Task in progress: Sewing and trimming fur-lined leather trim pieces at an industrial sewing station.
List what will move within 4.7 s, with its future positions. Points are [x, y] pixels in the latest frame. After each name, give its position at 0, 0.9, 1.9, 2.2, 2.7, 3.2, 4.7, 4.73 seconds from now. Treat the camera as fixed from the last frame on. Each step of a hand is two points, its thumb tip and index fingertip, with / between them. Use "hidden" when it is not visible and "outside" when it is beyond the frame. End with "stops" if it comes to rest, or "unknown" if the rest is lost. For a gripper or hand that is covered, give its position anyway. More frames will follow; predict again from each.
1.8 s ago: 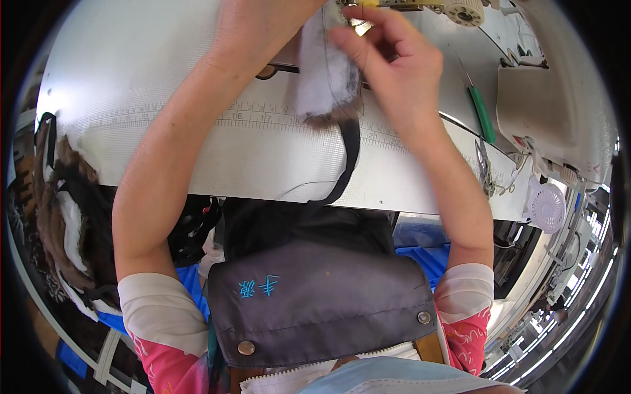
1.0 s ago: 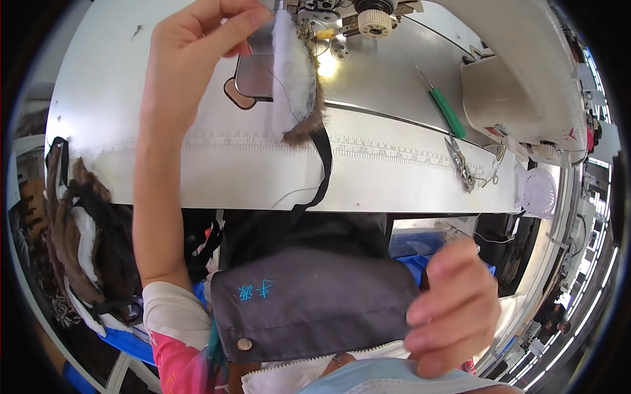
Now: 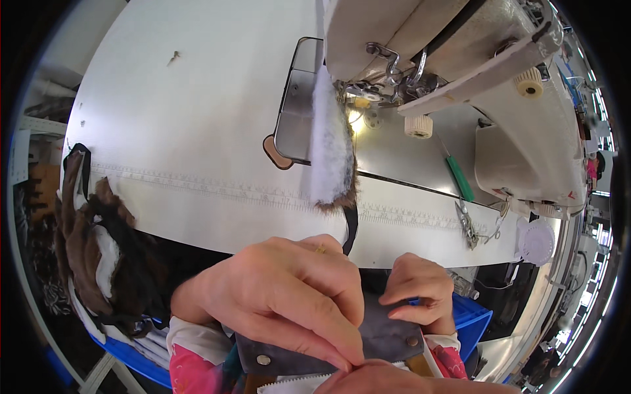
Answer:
thin dark sewing thread: hidden [330, 133] [331, 147] [334, 148] [336, 144] [356, 116] [385, 267] [387, 266]
left hand: [331, 371]/[355, 358] [338, 87]/[334, 82] [344, 85]/[344, 75] [346, 83]/[339, 82] [350, 82]/[347, 81] [342, 81]/[344, 83] [370, 279]/[377, 279] [373, 277]/[380, 276]
right hand: [388, 310]/[389, 295] [350, 85]/[348, 88] [414, 154]/[409, 142] [413, 154]/[410, 144] [369, 99]/[372, 103] [372, 108]/[369, 108] [458, 234]/[465, 221] [455, 238]/[461, 224]

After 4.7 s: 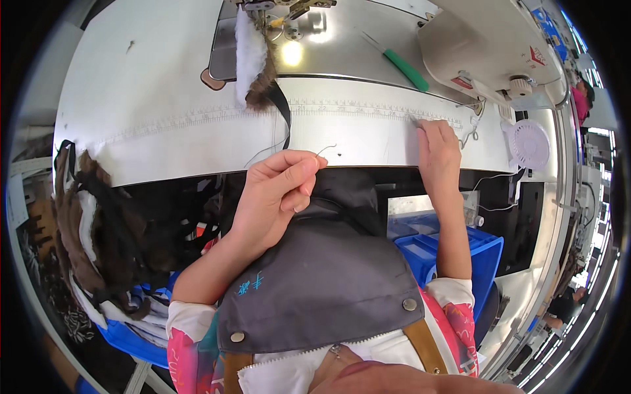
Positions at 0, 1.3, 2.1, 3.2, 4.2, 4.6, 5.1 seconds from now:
thin dark sewing thread: [323, 151] hidden [248, 112] [249, 105] [250, 105] [252, 106] [300, 39]
left hand: [309, 165]/[321, 166] [231, 251]/[255, 239] [246, 30]/[252, 29] [252, 28]/[252, 29] [253, 29]/[254, 28] [254, 28]/[256, 28] [257, 27]/[259, 27]
right hand: [419, 133]/[421, 117] [576, 76]/[577, 79] [517, 67]/[505, 68] [337, 43]/[337, 36] [339, 43]/[337, 37] [327, 40]/[326, 33] [283, 25]/[289, 30]

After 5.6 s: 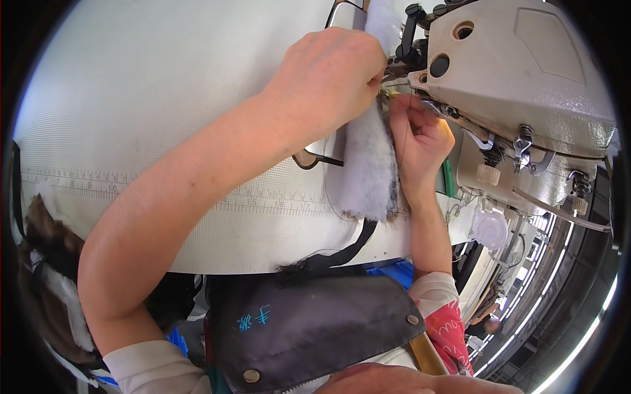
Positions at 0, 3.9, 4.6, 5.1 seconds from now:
thin dark sewing thread: [406, 136] [329, 190] [331, 192] [407, 137]

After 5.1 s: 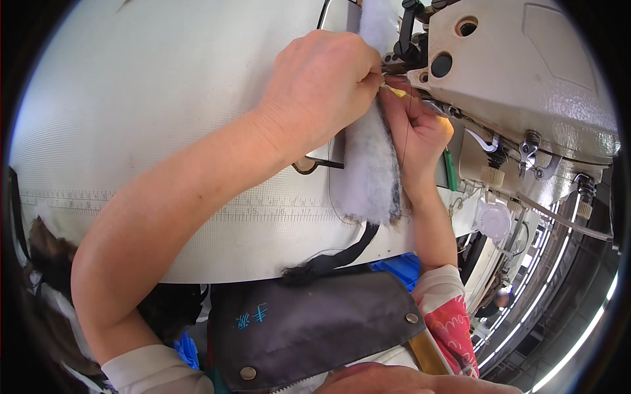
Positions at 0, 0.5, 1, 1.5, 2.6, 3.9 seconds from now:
fur-lined trim piece with black strap: [371, 153] [371, 153] [371, 153] [371, 153] [371, 111] [335, 135]
thin dark sewing thread: [406, 133] [402, 126] [400, 126] [376, 112] [364, 78] [388, 112]
left hand: [368, 76]/[364, 71] [361, 73]/[355, 67] [359, 76]/[354, 69] [369, 80]/[358, 69] [393, 188]/[387, 162] [302, 103]/[349, 91]
right hand: [386, 93]/[384, 93] [381, 84]/[381, 82] [382, 88]/[380, 85] [404, 127]/[404, 124] [359, 85]/[369, 84] [406, 127]/[406, 120]

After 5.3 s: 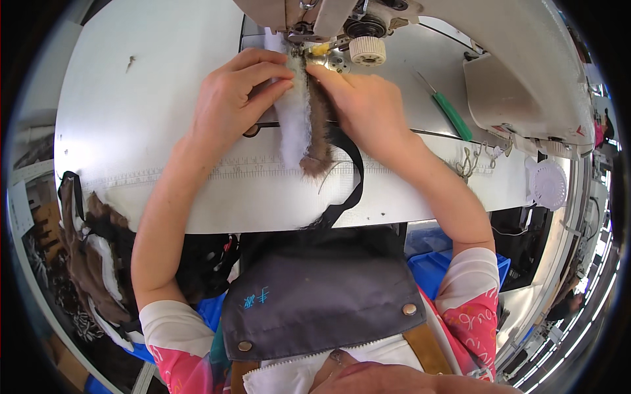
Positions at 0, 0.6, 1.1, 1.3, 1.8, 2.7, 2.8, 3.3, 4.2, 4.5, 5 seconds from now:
fur-lined trim piece with black strap: [302, 108] [302, 104] [282, 105] [283, 104] [272, 99] [286, 100] [286, 99] [289, 102] stops
green-handled awl: [448, 110] [448, 110] [448, 110] [448, 110] [448, 110] [448, 110] [448, 110] [448, 110] [330, 130] [325, 123] [351, 129]
left hand: [284, 82]/[286, 72] [281, 80]/[279, 70] [281, 131]/[274, 139] [281, 133]/[272, 138] [283, 118]/[273, 121] [286, 98]/[292, 82] [288, 101]/[289, 82] [290, 119]/[295, 99] [291, 127]/[294, 109] stops
right hand: [333, 97]/[320, 74] [349, 92]/[349, 80] [362, 140]/[360, 145] [311, 173]/[316, 172] [335, 105]/[320, 124] [289, 141]/[286, 151] [288, 150]/[289, 160] [444, 172]/[452, 158] [329, 154]/[344, 129] [321, 147]/[334, 115] [345, 152]/[351, 116]

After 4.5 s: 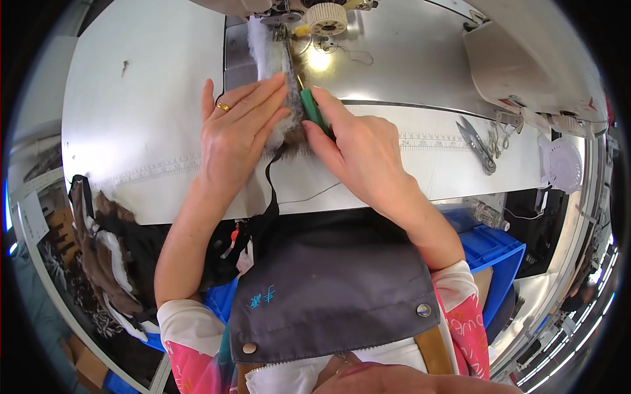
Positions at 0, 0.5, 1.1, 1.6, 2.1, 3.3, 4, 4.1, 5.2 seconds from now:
fur-lined trim piece with black strap: [283, 91] [284, 90] [280, 89] [280, 72] [276, 68] [275, 67] [273, 66] [275, 63] [260, 34]
green-handled awl: [310, 102] [338, 107] [315, 135] [317, 108] [317, 114] [307, 115] [362, 135] [351, 115] [363, 63]
left hand: [280, 111]/[283, 91] [278, 111]/[283, 92] [277, 112]/[282, 96] [277, 90]/[282, 77] [277, 102]/[279, 90] [274, 104]/[280, 90] [270, 109]/[279, 96] [270, 110]/[279, 96] [259, 46]/[265, 37]
right hand: [312, 128]/[323, 94] [338, 131]/[342, 94] [335, 152]/[318, 114] [333, 124]/[320, 91] [320, 141]/[327, 105] [307, 137]/[316, 106] [368, 156]/[355, 127] [363, 135]/[354, 106] [376, 76]/[369, 57]

